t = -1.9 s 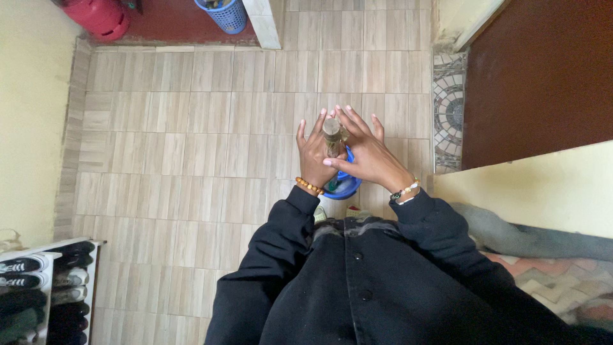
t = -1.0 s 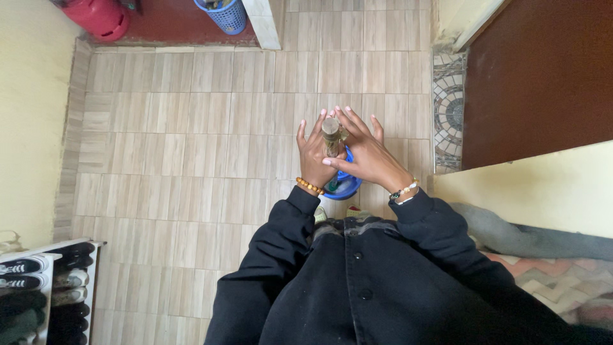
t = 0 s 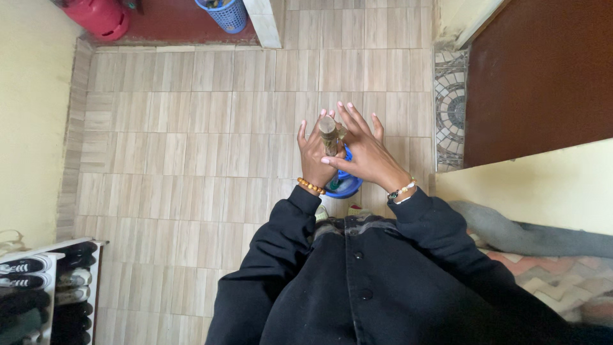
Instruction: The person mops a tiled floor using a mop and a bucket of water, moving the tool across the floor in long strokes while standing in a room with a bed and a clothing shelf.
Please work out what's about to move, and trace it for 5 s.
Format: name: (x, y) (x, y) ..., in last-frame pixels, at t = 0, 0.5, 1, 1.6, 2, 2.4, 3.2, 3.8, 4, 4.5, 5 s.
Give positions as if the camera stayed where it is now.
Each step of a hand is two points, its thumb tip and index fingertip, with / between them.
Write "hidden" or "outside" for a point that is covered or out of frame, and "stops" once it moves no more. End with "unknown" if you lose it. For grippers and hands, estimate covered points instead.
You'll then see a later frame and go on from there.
wooden-handled string mop: (330, 144) (327, 144) (318, 147) (279, 145) (267, 159) (260, 172) (241, 186) (241, 189) (239, 189) (232, 206) (227, 222)
left hand: (341, 143)/(339, 122) (341, 149)/(335, 146) (332, 149)/(331, 149) (299, 137)/(296, 151) (288, 148)/(286, 163) (282, 162)/(280, 173) (275, 181)/(273, 195) (276, 175)/(267, 195) (270, 174)/(261, 195) (260, 187)/(254, 210) (254, 199)/(251, 226)
right hand: (324, 165)/(333, 135) (324, 160)/(327, 140) (316, 163)/(322, 153) (306, 174)/(303, 156) (305, 179)/(305, 171) (299, 183)/(300, 174) (283, 191)/(287, 185) (287, 190)/(288, 177) (290, 190)/(292, 180) (296, 193)/(297, 186) (298, 197)/(297, 191)

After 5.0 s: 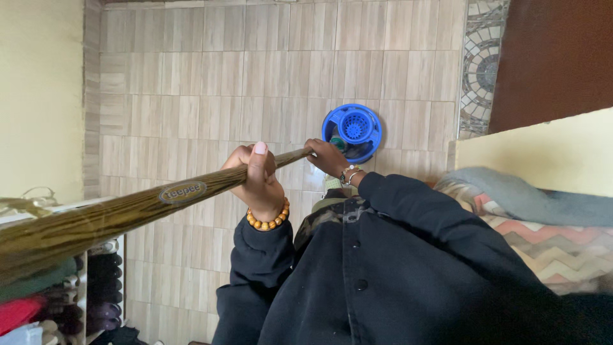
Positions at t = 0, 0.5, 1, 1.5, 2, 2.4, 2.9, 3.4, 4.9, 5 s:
wooden-handled string mop: (235, 175) (235, 201) (253, 208) (249, 225) (255, 206) (247, 212) (247, 213) (251, 218) (244, 202) (242, 200)
left hand: (258, 146)/(255, 175) (269, 179)/(262, 198) (302, 191)/(289, 205) (276, 209)/(273, 227) (216, 239)/(219, 257) (177, 274)/(184, 289) outside outside (157, 254)/(168, 252) (157, 247)/(167, 247)
right hand: (308, 156)/(307, 150) (309, 162)/(305, 158) (313, 169)/(307, 167) (307, 176)/(302, 166) (302, 176)/(301, 164) (292, 181)/(292, 170) (273, 180)/(283, 174) (278, 170)/(297, 177) (270, 167)/(286, 173) (272, 165)/(290, 172)

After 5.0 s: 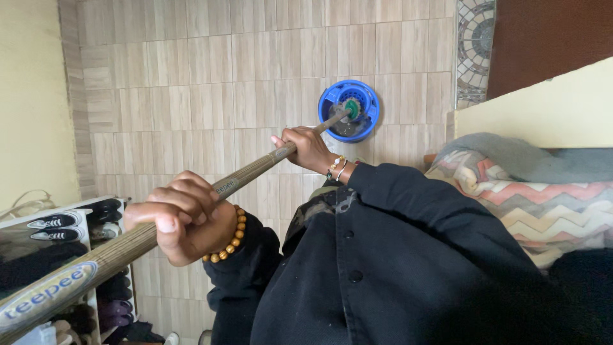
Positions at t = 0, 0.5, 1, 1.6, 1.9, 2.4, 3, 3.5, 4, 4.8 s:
wooden-handled string mop: (247, 173) (245, 173) (245, 159) (245, 154) (244, 155) (244, 144) (246, 156) (247, 142) (264, 139) (271, 142)
left hand: (165, 218)/(176, 219) (178, 224)/(175, 226) (162, 201)/(175, 206) (183, 167)/(185, 181) (167, 211)/(169, 204) (129, 192)/(168, 182) (195, 193)/(206, 179) (151, 190)/(185, 169) (235, 154)/(238, 152) (248, 132)/(228, 158)
right hand: (274, 140)/(292, 147) (276, 142)/(292, 150) (271, 141)/(284, 135) (275, 128)/(292, 136) (281, 135)/(296, 135) (283, 131)/(283, 121) (280, 123)/(299, 131) (284, 127)/(292, 119) (290, 114)/(303, 124) (294, 122)/(308, 126)

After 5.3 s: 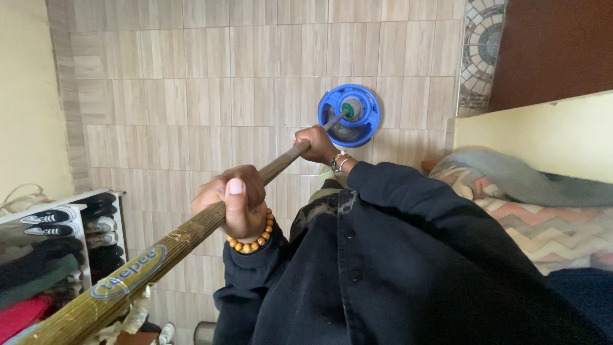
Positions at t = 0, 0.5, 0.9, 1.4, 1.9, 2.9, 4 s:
wooden-handled string mop: (268, 172) (270, 163) (267, 158) (269, 153) (276, 167) (285, 191) (224, 240)
left hand: (236, 180)/(231, 208) (230, 161)/(232, 192) (224, 149)/(230, 177) (228, 136)/(232, 167) (233, 159)/(242, 188) (247, 211)/(258, 223) outside/(153, 316)
right hand: (293, 143)/(309, 145) (297, 145)/(309, 141) (295, 146)/(309, 139) (299, 145)/(309, 139) (306, 154)/(315, 145) (310, 167)/(319, 159) (283, 173)/(295, 175)

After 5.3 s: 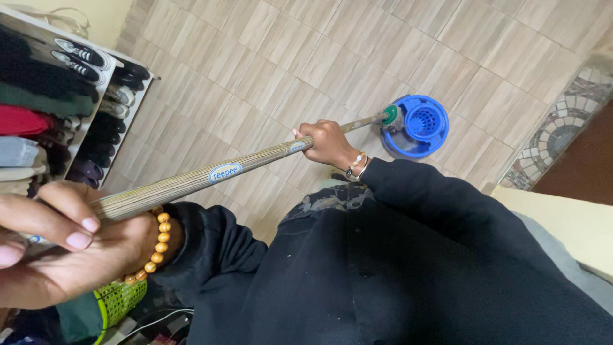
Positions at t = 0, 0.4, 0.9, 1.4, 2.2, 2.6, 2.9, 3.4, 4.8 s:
wooden-handled string mop: (244, 164) (221, 175) (216, 181) (210, 159) (244, 89) (268, 65) (274, 27) (307, 55) (308, 77)
left hand: outside/(17, 259) outside (13, 314)/(44, 299) (157, 199)/(165, 202) (260, 86)/(242, 72) (287, 95)/(262, 86) (319, 75)/(279, 77) (321, 62)/(299, 67) (326, 86)/(320, 84)
right hand: (293, 135)/(307, 142) (270, 137)/(285, 142) (257, 139)/(271, 140) (243, 137)/(235, 132) (244, 93)/(238, 85) (255, 49)/(259, 48) (280, 8)/(285, 0) outside/(342, 18) (377, 10)/(370, 40)

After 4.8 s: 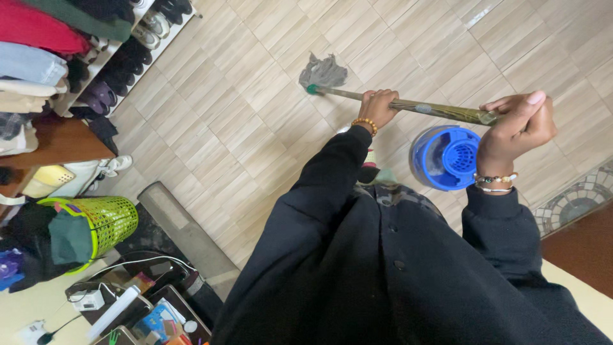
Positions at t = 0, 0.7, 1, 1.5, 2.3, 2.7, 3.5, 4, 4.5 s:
wooden-handled string mop: (397, 103) (333, 118) (309, 120) (290, 107) (277, 62) (286, 42) (312, 24) (309, 56) (292, 80)
left hand: (401, 108)/(396, 104) (340, 119)/(336, 111) (320, 120)/(313, 112) (310, 106)/(298, 99) (318, 62)/(275, 58) (313, 40)/(285, 40) (339, 35)/(328, 32) (335, 65)/(328, 63) (312, 86)/(308, 83)
right hand: (540, 92)/(505, 111) (421, 110)/(407, 123) (383, 104)/(373, 118) (339, 59)/(337, 71) outside/(318, 39) outside/(325, 28) outside/(337, 31) outside/(354, 43) (350, 40)/(344, 77)

